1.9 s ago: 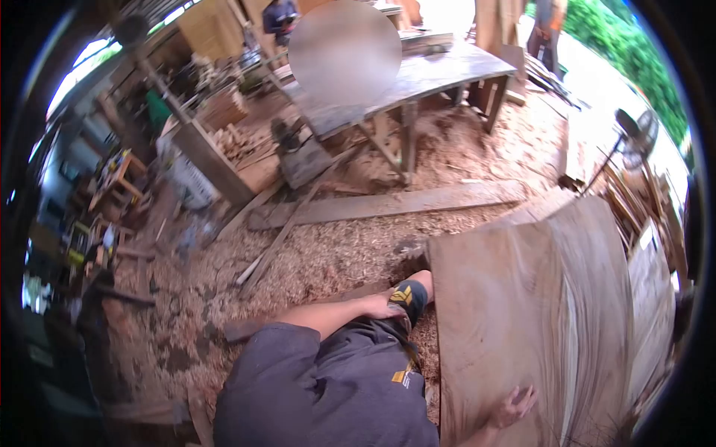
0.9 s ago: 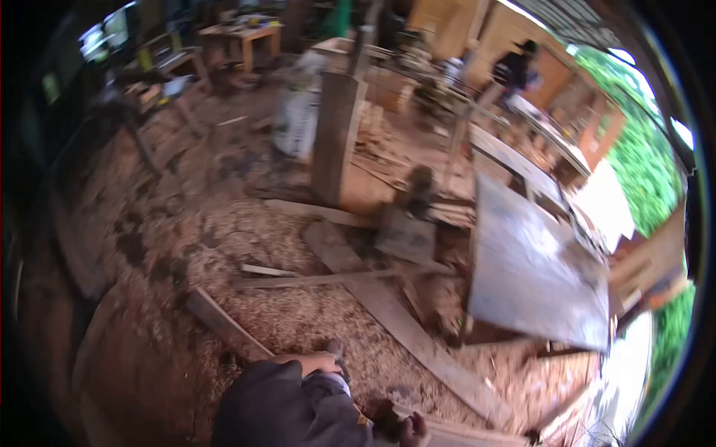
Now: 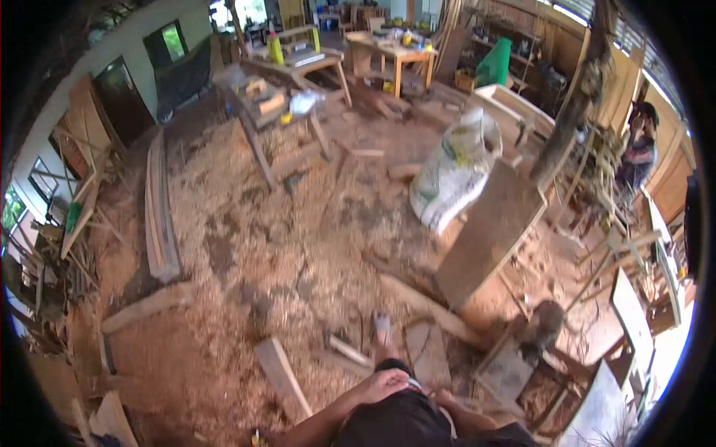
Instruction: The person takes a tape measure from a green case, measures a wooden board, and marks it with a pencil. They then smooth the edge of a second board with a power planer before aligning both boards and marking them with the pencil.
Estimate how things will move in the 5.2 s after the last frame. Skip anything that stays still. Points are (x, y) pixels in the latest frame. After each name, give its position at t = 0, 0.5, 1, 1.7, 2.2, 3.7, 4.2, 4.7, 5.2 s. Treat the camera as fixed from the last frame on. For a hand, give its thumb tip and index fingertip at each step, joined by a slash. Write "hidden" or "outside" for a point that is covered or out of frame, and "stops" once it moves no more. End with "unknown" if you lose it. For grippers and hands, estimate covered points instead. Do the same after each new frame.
left hand: (405, 385)/(408, 380) (315, 263)/(311, 267) (346, 122)/(345, 125) (354, 108)/(352, 111) (419, 51)/(417, 54) (441, 34)/(439, 36) (422, 30)/(418, 31) (400, 25)/(401, 24) (397, 28)/(396, 30)
right hand: (424, 398)/(428, 395) (431, 216)/(430, 219) (411, 186)/(413, 193) (432, 95)/(433, 99) (439, 86)/(440, 91) (454, 54)/(454, 55) (425, 28)/(425, 30) (401, 28)/(400, 30) (394, 28)/(391, 29)

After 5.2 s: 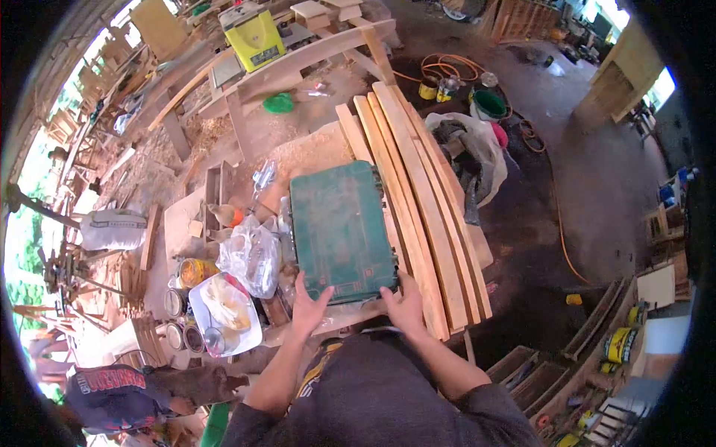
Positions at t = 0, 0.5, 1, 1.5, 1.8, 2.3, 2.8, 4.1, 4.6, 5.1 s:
green plastic tool case with hinged lid: (341, 231) (296, 239) (293, 245) (296, 245) (295, 245) (296, 238) (334, 228) (361, 224) (361, 224) hidden
yellow and black tape measure: hidden (360, 216) (360, 216) (360, 216) (360, 216) (357, 222) (442, 223) (166, 411) (135, 348) (109, 290)
yellow pencil: hidden (376, 224) (374, 239) (371, 252) (353, 210) (344, 217) (468, 251) (137, 405) (108, 340) (85, 277)
left hand: (335, 293)/(300, 272) (300, 303)/(287, 299) (289, 302)/(281, 299) (292, 299)/(285, 298) (292, 302)/(290, 303) (295, 301)/(286, 296) (326, 332)/(303, 309) (147, 409)/(149, 403) (124, 352)/(128, 349) (99, 293)/(105, 292)
right hand: (384, 290)/(400, 271) (335, 331)/(319, 309) (360, 247)/(362, 248) (375, 254)/(369, 239) (365, 222)/(369, 209) (360, 238)/(358, 211) (428, 254)/(434, 228) (151, 408)/(153, 405) (119, 348)/(121, 345) (93, 288)/(95, 283)

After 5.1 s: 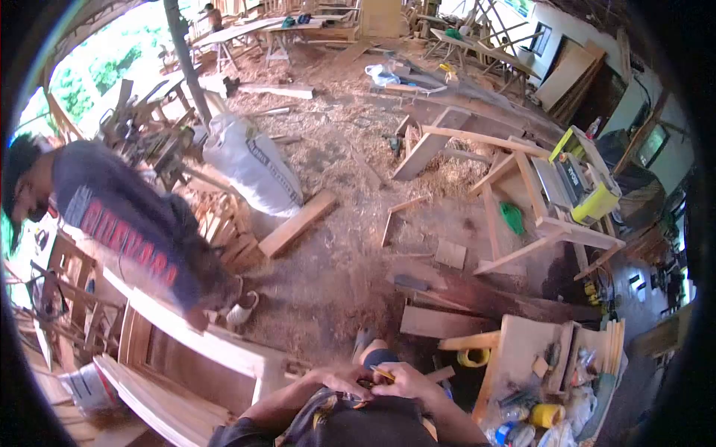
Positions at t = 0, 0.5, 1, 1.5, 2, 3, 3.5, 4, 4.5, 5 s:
yellow and black tape measure: (369, 382) (339, 208) (322, 132) (299, 118) (289, 102) (268, 45) (258, 33) (263, 25) (265, 24) (264, 19)
yellow pencil: (384, 373) (449, 174) (390, 154) (354, 101) (331, 78) (293, 44) (259, 34) hidden hidden hidden
left hand: (369, 396)/(372, 390) (350, 209)/(348, 218) (332, 131)/(332, 133) (302, 115)/(301, 118) (290, 101)/(291, 105) (266, 46)/(267, 48) (256, 35)/(257, 37) (234, 31)/(235, 32) (250, 26)/(248, 28) (255, 23)/(253, 24)
right hand: (374, 391)/(381, 382) (446, 160)/(448, 168) (387, 153)/(389, 157) (351, 101)/(354, 104) (329, 78)/(330, 81) (291, 44)/(293, 46) (257, 33)/(258, 36) (265, 30)/(264, 31) (264, 25)/(265, 26) (264, 22)/(266, 22)

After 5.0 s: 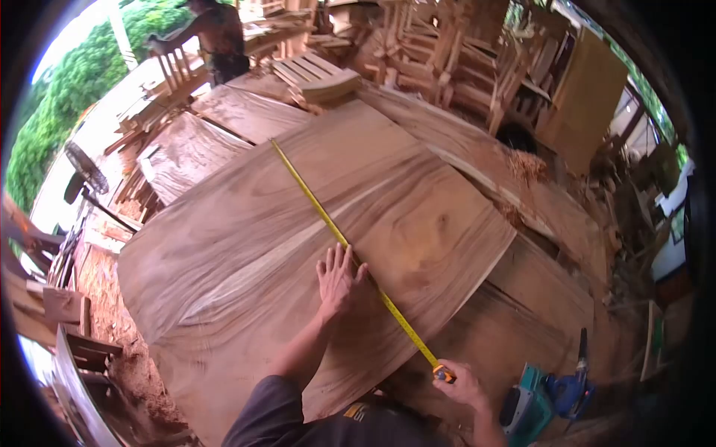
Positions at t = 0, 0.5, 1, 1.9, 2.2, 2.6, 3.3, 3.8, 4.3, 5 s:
yellow and black tape measure: (444, 374) (458, 372) (455, 376) (467, 387) (479, 390) (478, 391) (445, 359) (407, 312) (481, 336) (508, 330)
right hand: (436, 382)/(442, 363) (452, 380)/(458, 358) (452, 381)/(458, 357) (469, 396)/(473, 376) (474, 401)/(479, 382) (465, 403)/(476, 385) (431, 364)/(444, 348) (394, 315)/(402, 311) (469, 327)/(492, 305) (506, 305)/(513, 303)

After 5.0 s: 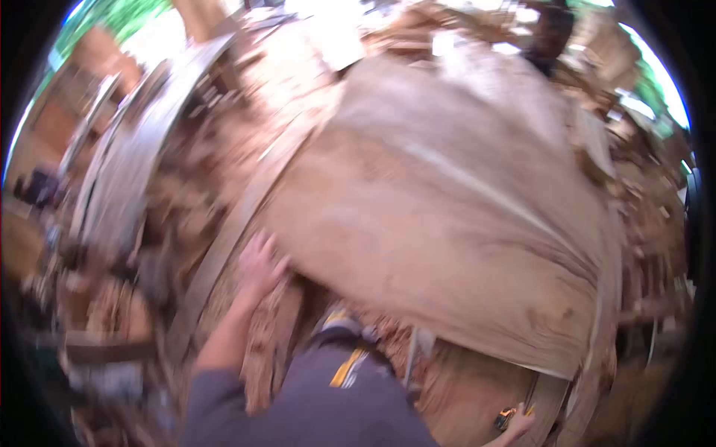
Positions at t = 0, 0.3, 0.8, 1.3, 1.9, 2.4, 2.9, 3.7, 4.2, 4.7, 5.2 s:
yellow pencil: hidden (545, 395) (576, 333) (598, 293) (599, 290) (599, 287) (605, 289) (604, 284) (596, 276) (540, 354) (458, 403)
wide wooden board with a knot: (408, 257) (408, 257) (408, 257) (408, 257) (408, 257) (408, 257) (408, 257) (408, 257) (408, 257) (408, 257) (470, 255)
left hand: (286, 260)/(273, 236) (330, 236)/(318, 207) (490, 248)/(497, 220) (520, 235)/(518, 207) (526, 233)/(524, 207) (544, 137)/(535, 135) (537, 135)/(530, 131) (544, 152)/(543, 137) (492, 224)/(493, 201) (300, 176)/(288, 170) (296, 176)/(304, 187)
right hand: (526, 404)/(527, 410) (564, 393)/(548, 391) (574, 325)/(575, 322) (594, 285)/(599, 287) (594, 282)/(596, 280) (603, 280)/(601, 282) (612, 281)/(609, 282) (603, 274)/(606, 277) (592, 267)/(599, 270) (529, 346)/(546, 346) (452, 391)/(470, 400)

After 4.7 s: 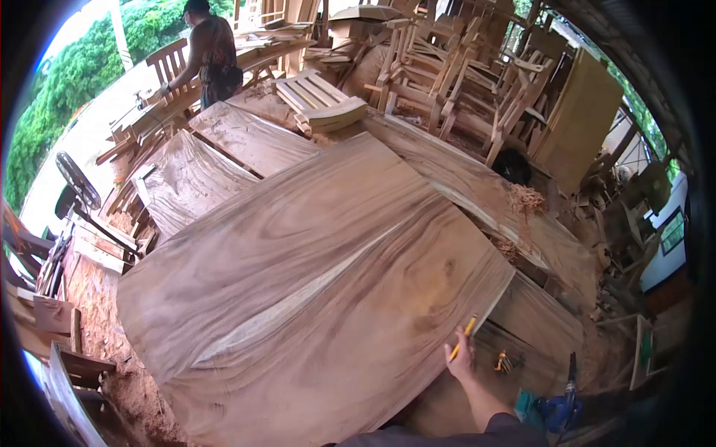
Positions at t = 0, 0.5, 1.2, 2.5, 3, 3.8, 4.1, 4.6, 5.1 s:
yellow pencil: (462, 339) (455, 417) (454, 417) hidden hidden hidden hidden hidden outside
wide wooden board with a knot: (358, 324) (328, 356) (315, 380) (305, 402) (282, 400) (278, 409) (279, 405) (282, 399) (336, 416)
left hand: (203, 446)/outside (202, 446)/(212, 439) (202, 446)/(212, 442) outside/(214, 446) outside/(214, 445) (178, 433)/(187, 437) (185, 428)/(195, 432) (186, 428)/(200, 422) outside
right hand: (447, 346)/(459, 330) (441, 417)/(459, 407) (437, 415)/(455, 406) outside outside outside outside outside outside

